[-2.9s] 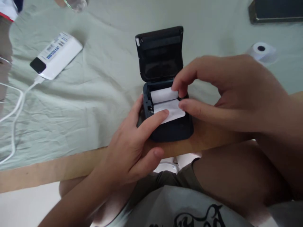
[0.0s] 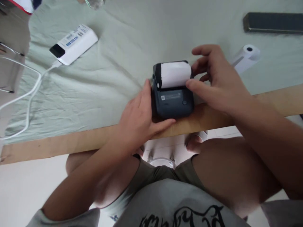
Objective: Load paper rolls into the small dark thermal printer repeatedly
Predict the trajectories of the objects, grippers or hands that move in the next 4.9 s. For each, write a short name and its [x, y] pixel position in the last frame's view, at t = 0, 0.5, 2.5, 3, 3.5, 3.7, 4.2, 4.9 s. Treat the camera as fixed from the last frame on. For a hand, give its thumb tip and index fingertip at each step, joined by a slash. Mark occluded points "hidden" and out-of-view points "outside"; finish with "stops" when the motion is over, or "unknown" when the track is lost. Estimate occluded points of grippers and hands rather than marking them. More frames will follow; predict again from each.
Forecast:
small dark thermal printer: [173, 91] [175, 92] [173, 93] [171, 97] [170, 99] [171, 100] [171, 100] [167, 83]
thin white paper roll: [175, 74] [173, 70] hidden hidden hidden hidden [267, 57] [267, 57]
thick white paper roll: [245, 59] [245, 59] [245, 59] [245, 59] [239, 57] [231, 59] [212, 69] [163, 100]
left hand: [174, 121]/[152, 77] [178, 124]/[157, 83] [168, 120]/[169, 88] [165, 122]/[166, 96] [163, 124]/[165, 99] [162, 124]/[165, 98] [161, 126]/[163, 96] [179, 106]/[162, 81]
right hand: [182, 82]/[187, 55] [173, 70]/[184, 69] unknown

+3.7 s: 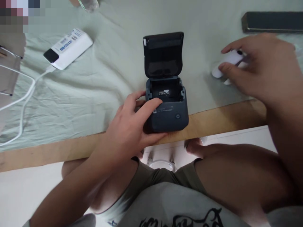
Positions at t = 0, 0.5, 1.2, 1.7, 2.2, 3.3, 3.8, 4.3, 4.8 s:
small dark thermal printer: [167, 105] [167, 105] [158, 92] [158, 92] [158, 92] hidden [165, 102] stops
thick white paper roll: [228, 63] [206, 75] [153, 111] [148, 109] hidden [159, 99] [166, 101] stops
left hand: [158, 129]/[161, 103] [157, 132]/[159, 102] [169, 119]/[153, 89] [166, 115]/[151, 93] [150, 108]/[145, 91] unknown
right hand: [210, 69]/[214, 53] [199, 85]/[197, 68] [161, 115]/[167, 94] [145, 123]/[167, 118] unknown

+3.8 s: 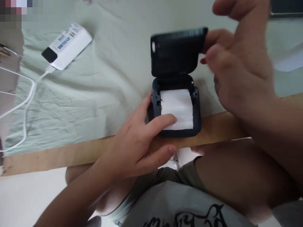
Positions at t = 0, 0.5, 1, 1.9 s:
left hand: [173, 147]/[177, 121] [170, 144]/[168, 95] [180, 137]/[171, 97] [180, 142]/[154, 96]

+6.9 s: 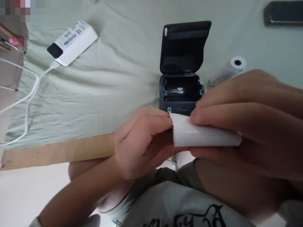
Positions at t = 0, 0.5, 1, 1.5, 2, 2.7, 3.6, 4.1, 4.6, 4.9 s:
thin white paper roll: [206, 134] [202, 135] [190, 118] [181, 115] [203, 100] [184, 86] [181, 91] stops
left hand: [187, 144]/[185, 133] [187, 159]/[172, 140] [185, 129]/[181, 112] [191, 122]/[171, 111] unknown
right hand: [180, 153]/[190, 123] [201, 165]/[187, 120] [195, 152]/[190, 107] [186, 150]/[183, 132] [194, 106]/[207, 108] [188, 88]/[187, 86] unknown

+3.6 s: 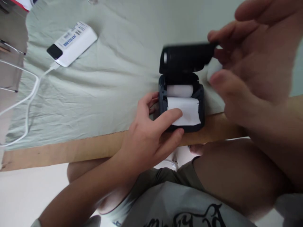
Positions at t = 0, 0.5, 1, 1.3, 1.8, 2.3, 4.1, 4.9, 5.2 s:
thin white paper roll: [180, 91] [180, 91] [180, 91] [180, 91] [180, 91] [180, 91] outside [268, 43] [263, 51]
left hand: [171, 131]/[182, 118] [179, 131]/[175, 93] [184, 134]/[166, 88] [188, 134]/[162, 87] [183, 133]/[158, 92] [181, 130]/[160, 88] [187, 129]/[161, 90] stops

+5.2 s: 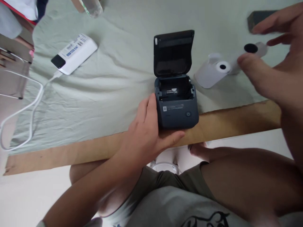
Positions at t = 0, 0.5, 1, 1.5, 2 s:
small dark thermal printer: [177, 102] [177, 103] [176, 102] [172, 107] [173, 108]
thick white paper roll: [213, 73] [209, 78] [208, 79] [206, 81] [204, 81]
left hand: [182, 129]/[155, 93] [184, 132]/[157, 93] [183, 132]/[165, 89] [168, 132]/[171, 104] [170, 132]/[169, 105]
right hand: [227, 63]/[234, 37] [202, 90]/[197, 68] [196, 92]/[195, 71] [197, 95]/[193, 72] [200, 93]/[192, 75]

